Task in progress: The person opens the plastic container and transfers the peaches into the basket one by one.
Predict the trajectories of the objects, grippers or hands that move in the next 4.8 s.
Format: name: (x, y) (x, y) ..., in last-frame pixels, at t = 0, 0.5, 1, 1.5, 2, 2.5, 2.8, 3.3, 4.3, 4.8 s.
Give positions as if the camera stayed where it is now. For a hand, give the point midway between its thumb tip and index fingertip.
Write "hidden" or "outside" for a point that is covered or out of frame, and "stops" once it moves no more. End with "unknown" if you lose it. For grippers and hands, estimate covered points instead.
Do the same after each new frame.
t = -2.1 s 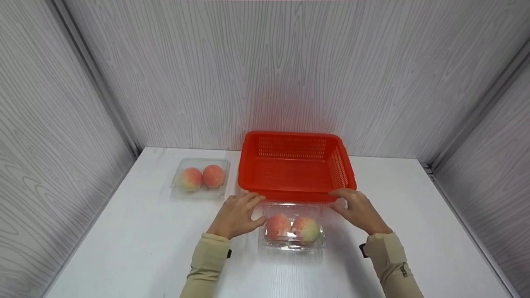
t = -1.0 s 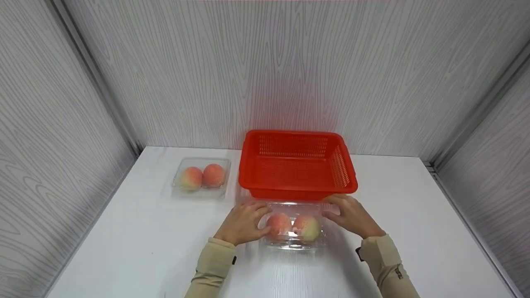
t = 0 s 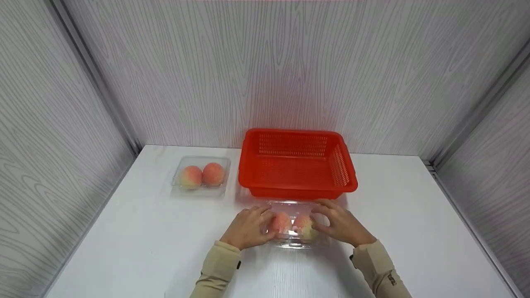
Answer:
right hand: (309, 215) (302, 223) stops

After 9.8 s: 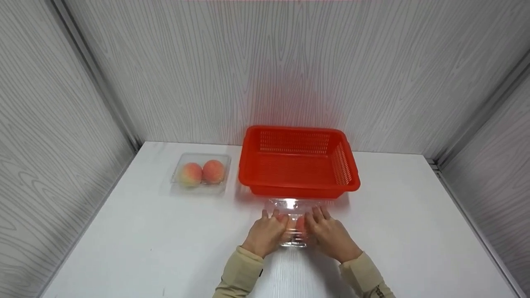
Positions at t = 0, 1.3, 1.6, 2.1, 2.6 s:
left hand: (277, 219) (276, 208) (277, 206) (278, 202) (279, 200)
right hand: (306, 218) (307, 204) (309, 203) (310, 200) (312, 199)

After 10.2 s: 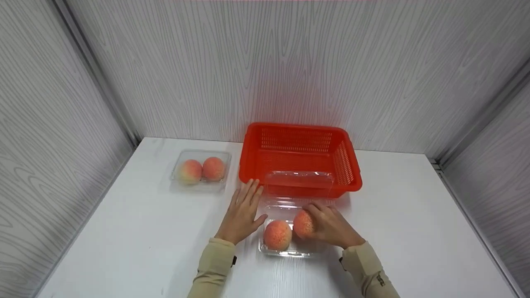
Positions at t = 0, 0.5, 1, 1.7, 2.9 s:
pink and yellow peach: (306, 224) (305, 224) (307, 220) (313, 214) (324, 210)
left hand: (261, 197) (268, 224) (267, 227) unknown
right hand: (296, 217) (296, 216) (298, 213) (304, 210) (315, 205)

